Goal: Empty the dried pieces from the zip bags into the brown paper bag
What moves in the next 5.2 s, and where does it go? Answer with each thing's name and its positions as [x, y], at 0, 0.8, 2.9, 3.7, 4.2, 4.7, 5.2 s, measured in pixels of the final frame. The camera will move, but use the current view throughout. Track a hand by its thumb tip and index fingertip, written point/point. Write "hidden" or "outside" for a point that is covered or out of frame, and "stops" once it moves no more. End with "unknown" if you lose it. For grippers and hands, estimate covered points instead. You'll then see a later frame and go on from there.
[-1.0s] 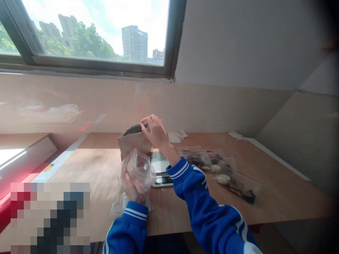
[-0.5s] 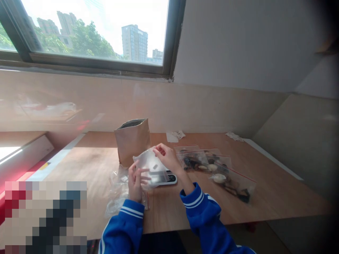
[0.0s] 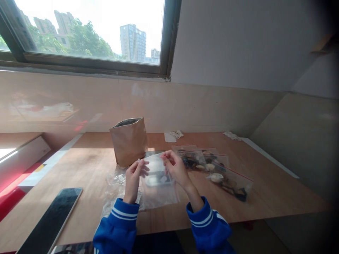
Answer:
clear zip bag: [158, 179] [145, 169] [118, 184] stops
clear zip bag: [192, 161] [192, 161] [174, 190] [156, 190] [158, 192] [166, 179] [146, 177]
left hand: [143, 161]/[148, 163] [139, 177]/[135, 179] [162, 187]/[160, 190] [157, 182]/[154, 191] [156, 183]/[152, 194] [140, 179]/[146, 189] [135, 174]/[147, 170]
right hand: [163, 156]/[162, 159] [151, 178]/[149, 180] [183, 175]/[174, 179] [155, 185]/[155, 196] [159, 184]/[166, 194] [183, 173]/[181, 184] [167, 172]/[167, 173]

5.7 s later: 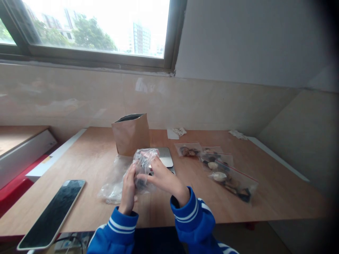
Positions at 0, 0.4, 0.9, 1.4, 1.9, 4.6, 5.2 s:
clear zip bag: [145, 167] [140, 164] [136, 165] [136, 165] [135, 165] [134, 170] [132, 167]
handful of dried pieces: hidden [144, 169] [142, 159] [147, 140] [138, 114] hidden hidden
handful of dried pieces: hidden hidden hidden hidden hidden [135, 167] [139, 110]
left hand: [135, 166]/[138, 160] [130, 162]/[137, 160] [130, 163]/[136, 158] [129, 166]/[135, 160] [130, 166]/[134, 160] [128, 165]/[134, 163] [127, 165]/[131, 159]
right hand: [137, 176]/[138, 154] [138, 174]/[136, 165] [140, 161]/[138, 155] [141, 143]/[142, 138] [137, 114]/[134, 111] [133, 171]/[129, 167] [136, 111]/[138, 108]

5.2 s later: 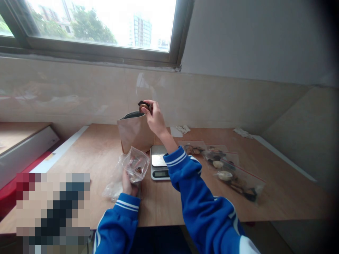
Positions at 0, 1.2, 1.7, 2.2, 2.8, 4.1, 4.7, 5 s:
clear zip bag: [136, 165] [138, 166] [137, 165] [145, 165] [141, 158] [142, 165] [146, 164] [141, 159]
brown paper bag: [136, 132] [136, 141] [135, 131] stops
left hand: [131, 163]/[135, 157] [133, 162]/[137, 156] [131, 161]/[137, 155] [134, 163]/[139, 154] [138, 171]/[132, 158] [139, 166]/[138, 156] [136, 162]/[140, 158] [134, 162]/[136, 157]
right hand: [141, 108]/[143, 105] [123, 131]/[134, 136] [144, 154]/[140, 158] unknown

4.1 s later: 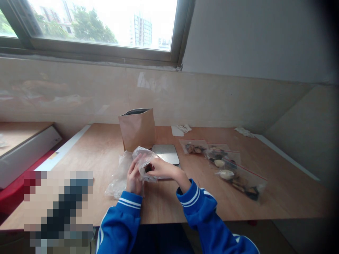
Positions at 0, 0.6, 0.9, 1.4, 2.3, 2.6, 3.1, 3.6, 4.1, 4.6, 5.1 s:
clear zip bag: [144, 164] [147, 162] [143, 158] [140, 159] [144, 160] [144, 161] [152, 164] [160, 158] [154, 165] [132, 175] [132, 175]
handful of dried pieces: [148, 167] [149, 169] [147, 163] [159, 120] [150, 115] hidden hidden hidden hidden hidden hidden
left hand: [141, 164]/[140, 155] [138, 161]/[141, 157] [136, 161]/[138, 156] [135, 160]/[135, 156] [135, 160]/[139, 156] [136, 160]/[141, 156] [141, 161]/[144, 156] [145, 159]/[147, 154] [138, 167]/[137, 159] unknown
right hand: [146, 174]/[142, 171] [143, 176]/[143, 175] [144, 169]/[140, 164] [157, 120]/[158, 117] [145, 115]/[148, 109] [139, 117]/[142, 121] [162, 144]/[163, 150] [166, 170]/[165, 163] [165, 180]/[163, 176] [233, 166]/[238, 163] [245, 172]/[244, 173]

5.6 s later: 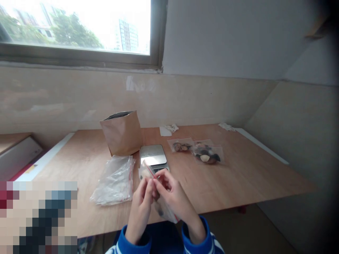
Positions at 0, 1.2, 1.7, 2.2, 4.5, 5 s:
clear zip bag: [158, 192] [149, 185] [158, 186] hidden [123, 168] [123, 167]
left hand: [154, 182]/[156, 190] [137, 176]/[137, 187] [145, 179]/[151, 173] unknown
right hand: [156, 177]/[154, 179] [160, 177]/[164, 189] [174, 174]/[169, 186] [167, 176]/[166, 181] [127, 163]/[123, 170] [124, 182]/[121, 173]

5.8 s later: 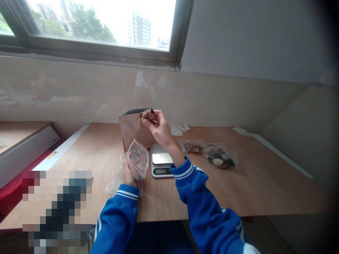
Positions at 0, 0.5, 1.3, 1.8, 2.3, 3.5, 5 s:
clear zip bag: [137, 160] [137, 160] [138, 161] hidden hidden [148, 166] [134, 172]
handful of dried pieces: [148, 115] [138, 107] hidden hidden hidden hidden hidden
right hand: [143, 121]/[148, 114] [133, 111]/[136, 105] [137, 117]/[133, 117] [141, 175]/[142, 177] [141, 161]/[142, 158] [159, 144]/[159, 150] [192, 146]/[189, 143]

